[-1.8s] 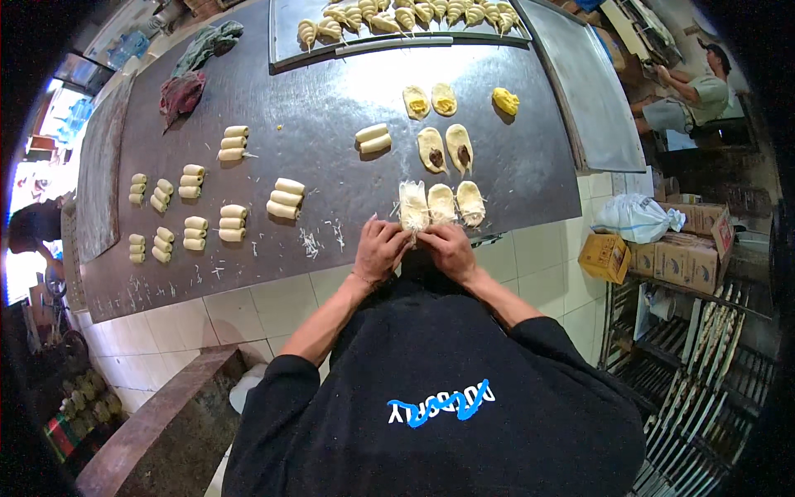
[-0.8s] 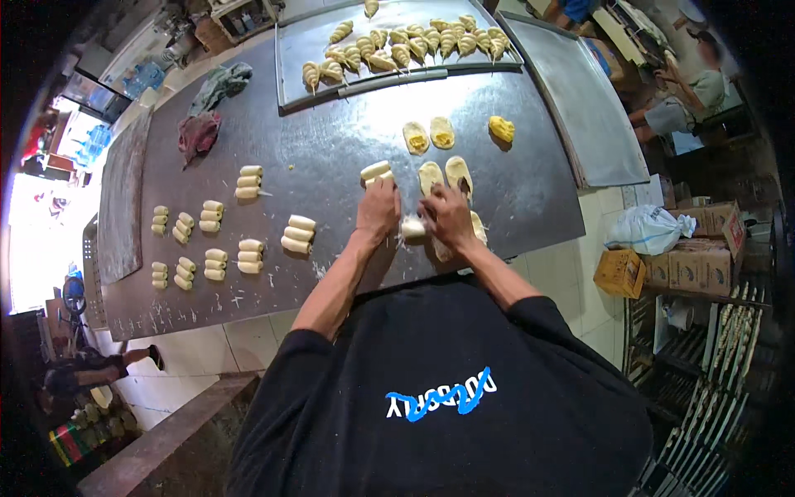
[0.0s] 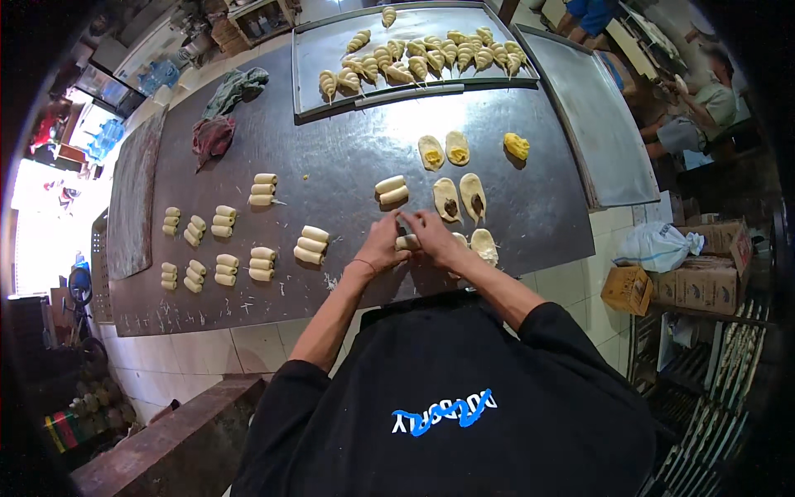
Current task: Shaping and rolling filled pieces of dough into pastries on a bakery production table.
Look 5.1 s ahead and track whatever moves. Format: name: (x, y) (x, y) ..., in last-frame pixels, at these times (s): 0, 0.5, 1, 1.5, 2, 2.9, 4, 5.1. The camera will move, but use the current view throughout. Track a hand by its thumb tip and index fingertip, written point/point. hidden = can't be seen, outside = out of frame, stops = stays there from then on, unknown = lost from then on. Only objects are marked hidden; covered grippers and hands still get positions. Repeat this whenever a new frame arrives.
pair of rolled dough pieces: (391, 190) (391, 190) (384, 190) (366, 183) (378, 180) (341, 191) stops
cheese-filled dough piece: (407, 242) (404, 228) (391, 204) (370, 199) (378, 196) hidden (341, 208) (341, 208)
yellow-filled dough piece: (431, 152) (431, 152) (431, 152) (431, 152) (431, 152) (428, 160) (426, 153) (414, 154)
left hand: (408, 248)/(400, 210) (401, 246)/(371, 210) (391, 217)/(389, 222) (351, 191)/(347, 205) (356, 192)/(362, 201) (415, 147)/(389, 134) (416, 152)/(402, 154) (394, 170)/(384, 162)
right hand: (413, 236)/(403, 222) (421, 234)/(419, 203) (391, 189)/(388, 188) (384, 181)/(382, 179) (374, 163)/(380, 156) (426, 139)/(445, 117) (433, 150)/(438, 140) (422, 163)/(413, 141)

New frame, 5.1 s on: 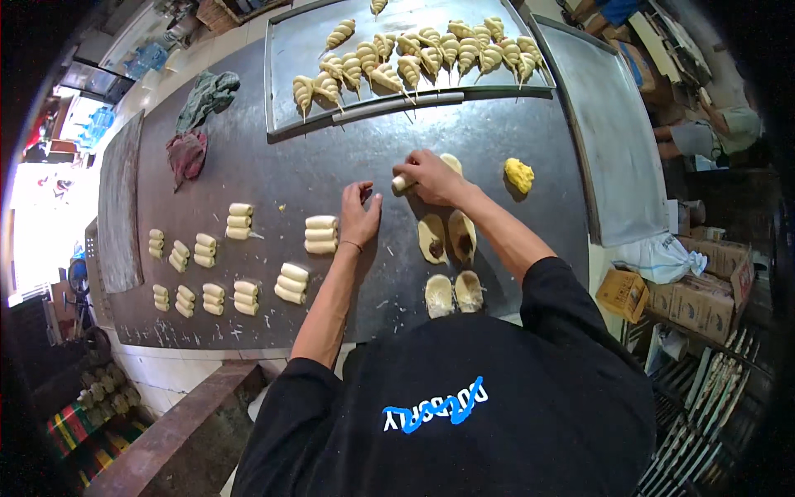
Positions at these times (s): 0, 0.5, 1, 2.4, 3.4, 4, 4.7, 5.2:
yellow-filled dough piece: (401, 183) (408, 181) (408, 181) (408, 181) (408, 181) (401, 182) (401, 220) (401, 220)
chocolate-filled dough piece: (432, 239) (429, 235) (430, 232) (423, 203) (416, 249) (405, 192) (403, 230) (403, 230)
left hand: (379, 195)/(370, 184) (419, 205)/(368, 173) (416, 262)/(408, 252) (409, 192)/(407, 191) (412, 252)/(403, 221) (407, 203)/(398, 178) (413, 267)/(370, 226) (422, 258)/(386, 233)
right hand: (411, 188)/(401, 162) (428, 200)/(459, 146) (448, 249)/(454, 240) (433, 203)/(431, 193) (431, 247)/(426, 211) (419, 201)/(411, 172) (445, 259)/(476, 217) (443, 252)/(471, 221)

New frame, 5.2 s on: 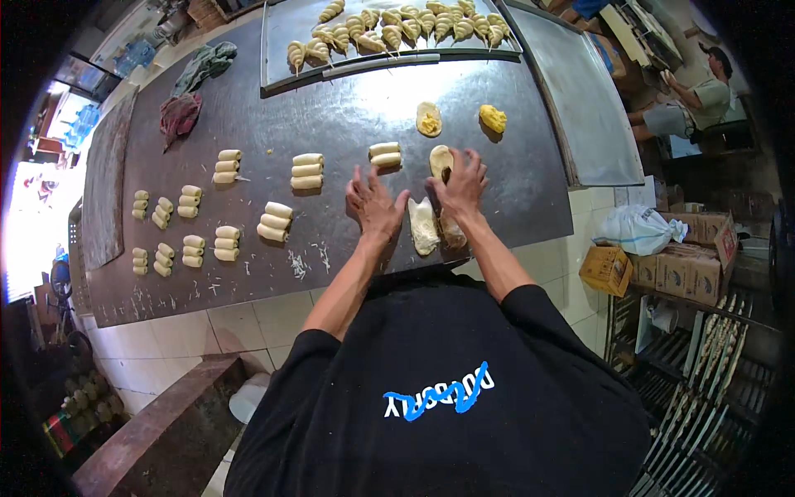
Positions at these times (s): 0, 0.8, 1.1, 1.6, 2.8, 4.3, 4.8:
yellow-filled dough piece: (384, 149) (384, 149) (384, 149) (384, 149) (364, 152) (349, 141) (349, 141)
chocolate-filled dough piece: (386, 160) (386, 160) (386, 160) (386, 160) (368, 167) (345, 160) (345, 160)
cheese-filled dough piece: (422, 225) (425, 217) (413, 210) (404, 210) (371, 183) (344, 170) (344, 170)
left hand: (403, 200)/(368, 174) (420, 220)/(410, 217) (393, 179)/(389, 176) (386, 204)/(379, 183) (370, 182)/(368, 188) (416, 144)/(415, 137) (418, 129)/(410, 128)
right hand: (424, 193)/(450, 161) (435, 227)/(435, 218) (424, 201)/(423, 191) (411, 226)/(406, 205) (371, 154)/(368, 157) (432, 145)/(433, 136) (432, 125)/(438, 123)

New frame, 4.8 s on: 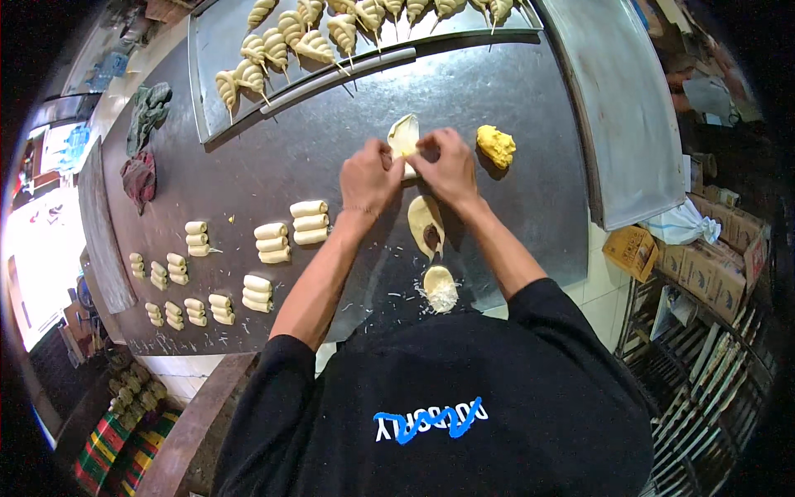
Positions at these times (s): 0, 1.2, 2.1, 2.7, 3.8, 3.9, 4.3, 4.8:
chocolate-filled dough piece: (426, 225) (426, 225) (426, 225) (426, 225) (426, 225) (426, 225) (422, 219) (419, 203)
left hand: (398, 159)/(387, 158) (368, 125)/(364, 117) (397, 164)/(393, 126) (395, 159)/(382, 141) (402, 170)/(388, 141) (401, 192)/(367, 152) (403, 189)/(360, 151) (403, 234)/(398, 222)
right hand: (414, 155)/(424, 148) (397, 154)/(388, 130) (424, 156)/(413, 119) (419, 151)/(434, 135) (424, 159)/(416, 135) (435, 175)/(434, 143) (417, 177)/(435, 153) (450, 211)/(454, 206)

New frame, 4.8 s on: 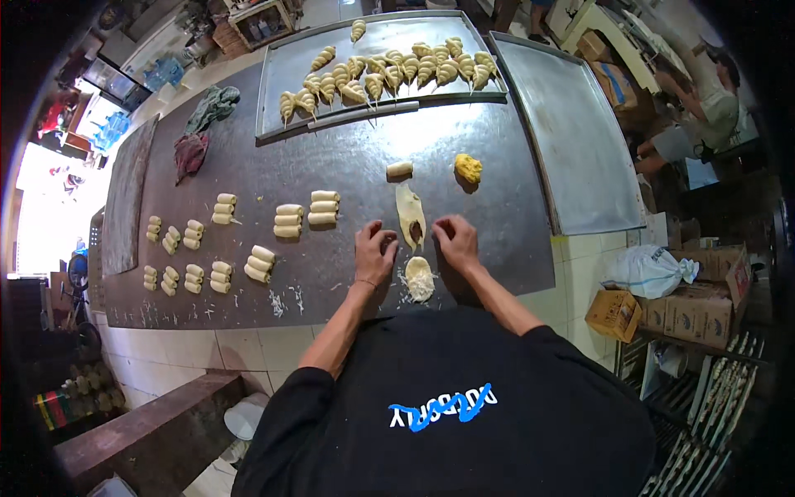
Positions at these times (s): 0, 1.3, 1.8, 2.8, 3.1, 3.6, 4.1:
chocolate-filled dough piece: (410, 216) (410, 217) (412, 220) (408, 207) (405, 196) (400, 195) (409, 224)
left hand: (394, 242)/(392, 231) (402, 222)/(390, 224) (396, 224)/(390, 220) (392, 191)/(390, 192) (390, 169)/(387, 172) (365, 201)/(362, 199) (407, 237)/(406, 203)
right hand: (434, 225)/(438, 222) (423, 217)/(431, 218) (416, 191)/(433, 194) (416, 199)/(418, 192) (413, 189)/(417, 183) (400, 204)/(403, 190) (420, 231)/(413, 196)

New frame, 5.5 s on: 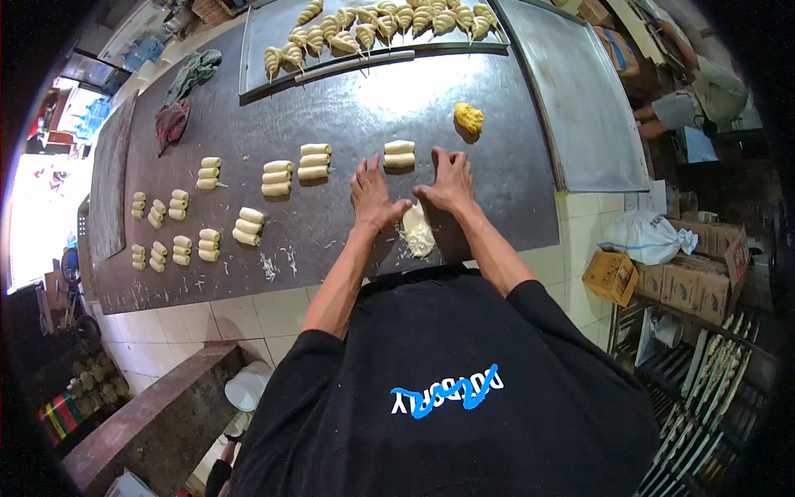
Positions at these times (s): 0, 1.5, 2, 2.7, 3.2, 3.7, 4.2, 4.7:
yellow-filled dough piece: (399, 147) (399, 147) (399, 147) (399, 147) (393, 171) (389, 170) (405, 170) (398, 168)
chocolate-filled dough piece: (399, 159) (399, 159) (399, 159) (399, 159) (398, 176) (388, 180) (402, 181) (395, 179)
cheese-filled dough piece: (417, 230) (411, 210) (406, 210) (412, 203) (400, 187) (388, 191) stops
left hand: (407, 203)/(374, 157) (396, 183)/(390, 183) (393, 189)/(385, 177) (401, 214)/(390, 175) (398, 194)/(390, 196) (387, 188)/(380, 194) (362, 162)/(347, 156) (388, 184)/(396, 189)
right hand: (417, 192)/(436, 153) (424, 202)/(424, 195) (413, 224)/(405, 208) (422, 207)/(425, 177) (400, 152)/(397, 147) (393, 160)/(393, 160) (448, 164)/(449, 158) (405, 162)/(410, 162)

